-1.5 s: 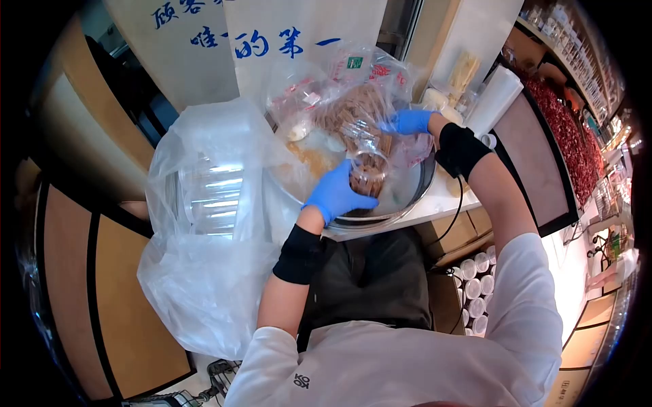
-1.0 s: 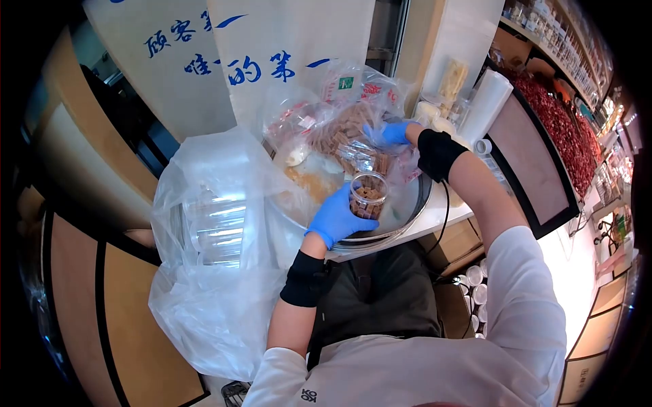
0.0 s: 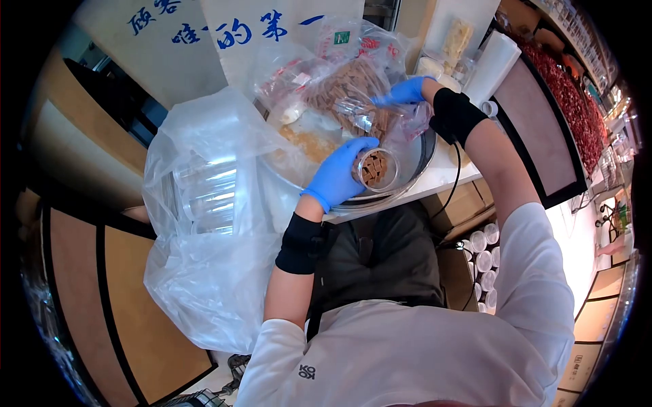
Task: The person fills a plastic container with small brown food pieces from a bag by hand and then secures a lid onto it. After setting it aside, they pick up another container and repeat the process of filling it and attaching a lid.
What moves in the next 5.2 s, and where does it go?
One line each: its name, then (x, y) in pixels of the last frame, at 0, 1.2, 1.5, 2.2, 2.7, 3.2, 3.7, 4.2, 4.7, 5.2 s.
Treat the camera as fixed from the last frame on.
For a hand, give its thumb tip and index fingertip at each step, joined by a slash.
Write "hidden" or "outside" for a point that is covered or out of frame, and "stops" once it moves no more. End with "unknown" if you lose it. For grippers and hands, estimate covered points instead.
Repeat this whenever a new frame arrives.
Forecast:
clear round plastic jar: (374, 169) (377, 169) (375, 160) (368, 152) (365, 152) (361, 148) (362, 149) (358, 148) (359, 145) (364, 146)
bunch of brown snack sticks: hidden (396, 83) (418, 69) (396, 133) (392, 137) (392, 138) (395, 136) (394, 137) (401, 133) (411, 128)
left hand: (372, 177)/(375, 140) (373, 180)/(367, 141) (374, 181)/(365, 134) (376, 174)/(356, 130) (374, 173)/(360, 128) (366, 160)/(348, 120) (367, 164)/(355, 122) (364, 168)/(355, 128) (365, 163)/(353, 122) (370, 165)/(354, 121)
right hand: (374, 102)/(383, 96) (395, 96)/(389, 88) (411, 78)/(415, 74) (391, 135)/(393, 124) (387, 139)/(389, 128) (387, 141)/(391, 132) (390, 139)/(391, 129) (389, 138)/(391, 127) (398, 133)/(398, 121) (409, 128)/(405, 110)

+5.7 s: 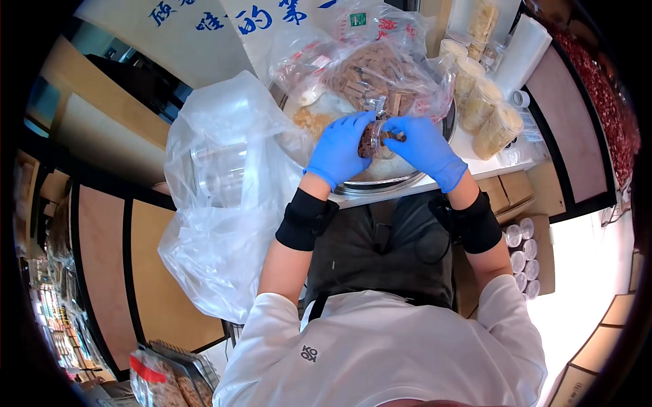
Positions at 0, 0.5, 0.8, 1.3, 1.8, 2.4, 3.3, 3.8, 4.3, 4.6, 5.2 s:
clear round plastic jar: (374, 139) (374, 134) (377, 139) (370, 130) (365, 122) (371, 136) (374, 140) (364, 134) (361, 132) stops
bunch of brown snack sticks: (392, 136) (377, 140) (384, 144) (387, 111) (388, 102) (373, 141) hidden hidden hidden hidden hidden
left hand: (373, 151)/(373, 110) (379, 153)/(363, 107) (377, 159)/(368, 107) (375, 157)/(359, 116) (365, 137)/(342, 101) (364, 147)/(353, 115) (371, 163)/(366, 117) (370, 150)/(364, 123) (372, 153)/(354, 139) stops
right hand: (387, 141)/(384, 128) (383, 150)/(368, 136) (381, 149)/(371, 135) (400, 109)/(393, 93) (404, 100)/(395, 83) (379, 152)/(372, 137) (371, 152)/(364, 136) (417, 82)/(413, 74) (413, 79)/(411, 80) (403, 91)/(402, 88) (405, 89)/(404, 80)

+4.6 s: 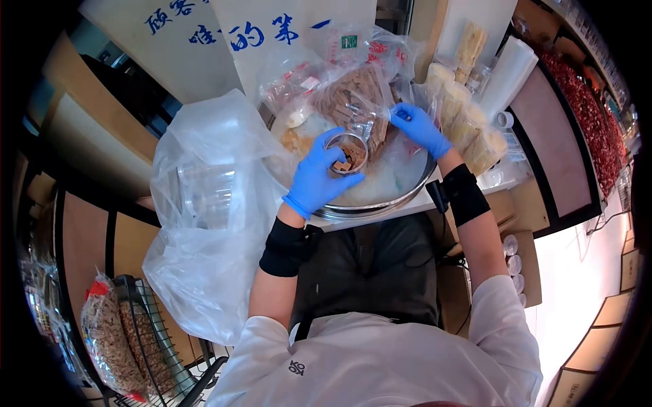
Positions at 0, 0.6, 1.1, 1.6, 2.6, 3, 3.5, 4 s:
few brown snack sticks: hidden hidden (401, 108) (376, 122) (345, 168) hidden hidden hidden
left hand: (358, 175)/(340, 162) (358, 175)/(341, 163) (357, 173)/(354, 154) (358, 176)/(345, 161) (360, 177)/(349, 156) (357, 182)/(357, 164) (359, 182)/(353, 170) (356, 172)/(357, 163)
right hand: (390, 115)/(389, 111) (392, 113)/(391, 104) (401, 104)/(399, 93) (383, 115)/(387, 99) (353, 168)/(346, 157) (411, 94)/(406, 89) (391, 112)/(392, 106) (394, 116)/(392, 113)

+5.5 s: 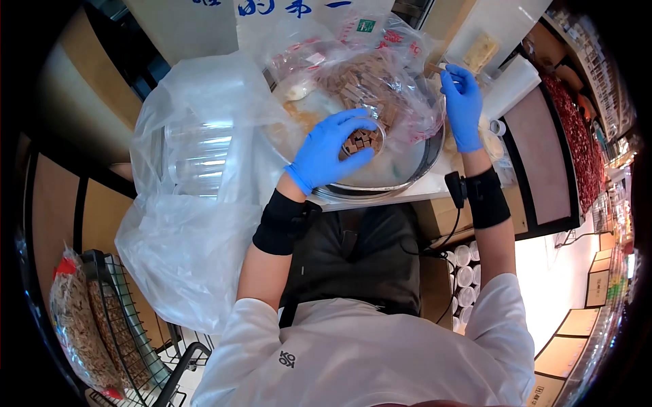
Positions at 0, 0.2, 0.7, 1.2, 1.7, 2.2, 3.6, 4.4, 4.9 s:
brown snack stick: (438, 68) (404, 115) (370, 147) (369, 153) (368, 156) (363, 157) hidden hidden hidden
brown snack stick: hidden hidden hidden hidden hidden hidden hidden (413, 80) (412, 96)
left hand: (369, 144)/(375, 126) (374, 162)/(375, 128) (373, 167)/(370, 142) (372, 168)/(371, 148) (372, 171)/(363, 154) (368, 166)/(356, 155) (368, 144)/(374, 120) (374, 154)/(367, 133) (381, 162)/(375, 143)
right hand: (442, 72)/(445, 68) (414, 114)/(415, 101) (381, 153)/(378, 147) (382, 154)/(382, 147) (381, 163)/(382, 152) (376, 161)/(367, 153) (390, 97)/(395, 95) (409, 80)/(412, 75) (414, 91)/(414, 88)

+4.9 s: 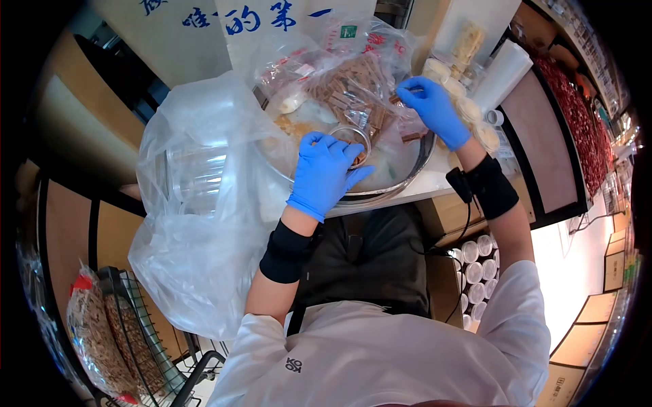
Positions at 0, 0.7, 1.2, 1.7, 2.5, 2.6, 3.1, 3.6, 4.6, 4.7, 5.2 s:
clear round plastic jar: (348, 151) (352, 153) (352, 152) (351, 154) (361, 138) (360, 138) (357, 133) (358, 135) (367, 131) (366, 132) (361, 143)
brown snack stick: (397, 97) (364, 148) hidden hidden hidden hidden hidden hidden hidden hidden hidden
left hand: (369, 166)/(360, 149) (379, 172)/(367, 149) (375, 164)/(361, 151) (371, 163)/(361, 154) (373, 158)/(361, 132) (352, 173)/(343, 145) (119, 357)/(114, 348) unknown
right hand: (398, 91)/(399, 88) (375, 153)/(367, 143) (389, 144)/(365, 125) (373, 148)/(370, 131) (372, 136)/(368, 127) (369, 137)/(366, 128) (352, 150)/(360, 135) (353, 149)/(358, 136) (360, 149)/(370, 111) (361, 147)/(372, 104) (364, 163)/(360, 112)

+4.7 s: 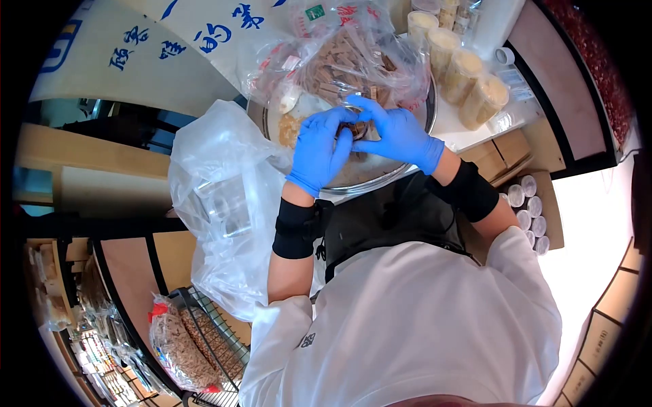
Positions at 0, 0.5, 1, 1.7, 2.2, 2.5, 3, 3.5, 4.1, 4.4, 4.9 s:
clear round plastic jar: (352, 128) (351, 139) (357, 150) (352, 152) (352, 158) (354, 158) (360, 157) (367, 160) (363, 156) (360, 158) (353, 154)
brown snack stick: (405, 109) (405, 109) (405, 107) (404, 104) (365, 141) (365, 148) (362, 156) hidden hidden hidden hidden
left hand: (351, 129)/(351, 118) (371, 160)/(352, 135) (377, 166)/(363, 147) (376, 166)/(365, 143) (377, 177)/(367, 154) (379, 173)/(365, 151) (380, 174)/(363, 158) (381, 172)/(367, 133) (379, 171)/(354, 144) (380, 174)/(353, 133) (374, 168)/(343, 125)
right hand: (353, 143)/(351, 97) (360, 157)/(342, 110) (396, 128)/(378, 93) (407, 106)/(409, 99) (381, 142)/(376, 131) (379, 144)/(376, 134) (371, 162)/(371, 154) (384, 189)/(376, 156) (386, 99)/(383, 88) (382, 59)/(377, 55) (371, 75)/(380, 74)

